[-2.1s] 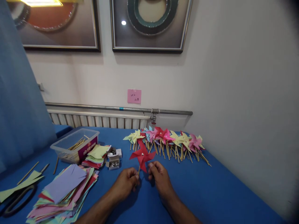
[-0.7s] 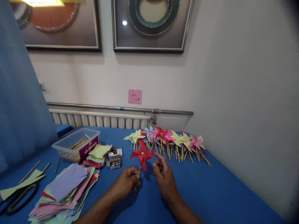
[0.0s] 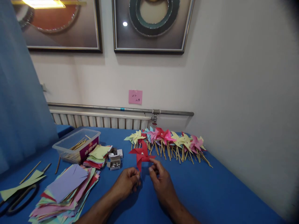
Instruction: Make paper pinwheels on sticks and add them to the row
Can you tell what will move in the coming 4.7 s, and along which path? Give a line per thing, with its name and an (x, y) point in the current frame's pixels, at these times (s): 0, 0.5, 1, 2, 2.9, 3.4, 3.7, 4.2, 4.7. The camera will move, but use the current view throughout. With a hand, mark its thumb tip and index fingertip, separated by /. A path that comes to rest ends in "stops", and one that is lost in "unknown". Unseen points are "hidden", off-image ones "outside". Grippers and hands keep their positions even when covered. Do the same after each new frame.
red paper pinwheel on a stick: (142, 155) (141, 155) (145, 157) (143, 155) (143, 153) (138, 152) (137, 151) (171, 138) (190, 142)
right hand: (150, 167)/(147, 160) (148, 169)/(146, 163) (153, 165)/(152, 156) (145, 171)/(144, 174) (142, 177)/(141, 181) (140, 180)/(141, 185) (142, 179)/(142, 183) (174, 156)/(173, 160) (191, 157)/(190, 161)

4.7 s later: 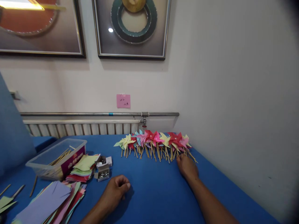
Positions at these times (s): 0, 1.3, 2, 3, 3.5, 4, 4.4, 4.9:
purple paper square with diagonal cuts: (43, 204) (43, 204) (43, 204) (43, 204) (43, 204) (39, 203) (37, 205) (35, 204)
left hand: (132, 183)/(127, 188) (130, 186)/(128, 188) (125, 185)/(126, 192) (73, 173)/(71, 180) (61, 202)/(58, 202) (57, 202)/(56, 201) (56, 203)/(56, 203) (53, 204)/(56, 207)
right hand: (178, 156)/(178, 160) (171, 154)/(172, 159) (127, 196)/(130, 199) (127, 187)/(133, 196) stops

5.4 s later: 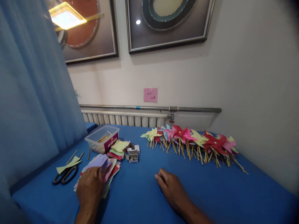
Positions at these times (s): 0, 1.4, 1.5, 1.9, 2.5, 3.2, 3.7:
purple paper square with diagonal cuts: (96, 164) (169, 160) (168, 161) (164, 160) (164, 164) (162, 168) (163, 167)
left hand: (100, 169)/(101, 171) (158, 157)/(153, 165) (158, 158)/(154, 167) (161, 159)/(157, 167) (161, 160)/(158, 164) stops
right hand: (156, 174)/(162, 184) (167, 161)/(162, 160) (165, 162)/(162, 160) (168, 160)/(163, 165) (165, 162)/(163, 161) (164, 162)/(162, 166) (168, 160)/(167, 170)

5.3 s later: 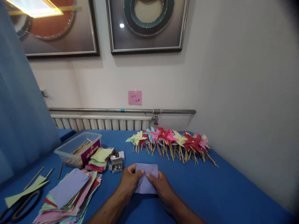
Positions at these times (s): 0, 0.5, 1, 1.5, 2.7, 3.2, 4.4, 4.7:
left hand: (146, 170)/(145, 169) (146, 169)/(143, 172) (148, 171)/(145, 172) (143, 165)/(138, 168) (137, 158)/(135, 170) (139, 161)/(135, 169) (140, 168)/(138, 171) (139, 170)/(144, 175)

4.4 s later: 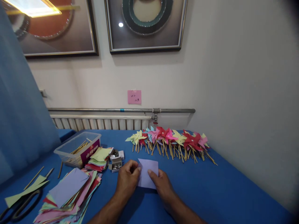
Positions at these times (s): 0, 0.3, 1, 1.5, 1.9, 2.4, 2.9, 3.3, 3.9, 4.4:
purple paper square with diagonal cuts: (148, 174) (148, 173) (149, 173) (150, 170) (148, 172) (147, 173) (145, 175) (145, 178) (145, 179) (144, 181)
left hand: (140, 167)/(138, 170) (139, 169)/(143, 173) (142, 171)/(145, 174) (143, 169)/(144, 172) (147, 169)/(143, 173) (146, 169)/(142, 172) (144, 169)/(141, 169) (144, 175)/(142, 165) (140, 176)/(143, 164) (140, 182)/(146, 179)
right hand: (148, 168)/(144, 170) (147, 167)/(144, 170) (147, 168)/(144, 169) (148, 168)/(146, 168) (146, 170)/(146, 172) (146, 170)/(144, 171) (144, 173)/(142, 173) (143, 175)/(141, 175) (143, 180)/(140, 179) unknown

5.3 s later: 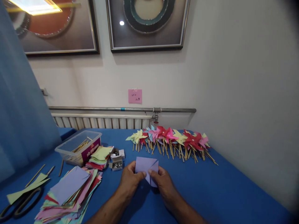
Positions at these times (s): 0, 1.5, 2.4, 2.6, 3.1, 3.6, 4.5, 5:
left hand: (149, 173)/(145, 165) (148, 175)/(147, 165) (148, 174)/(147, 166) (148, 174)/(147, 165) (149, 172)/(147, 165) (152, 178)/(149, 168) (151, 178)/(148, 167) (149, 179)/(147, 169)

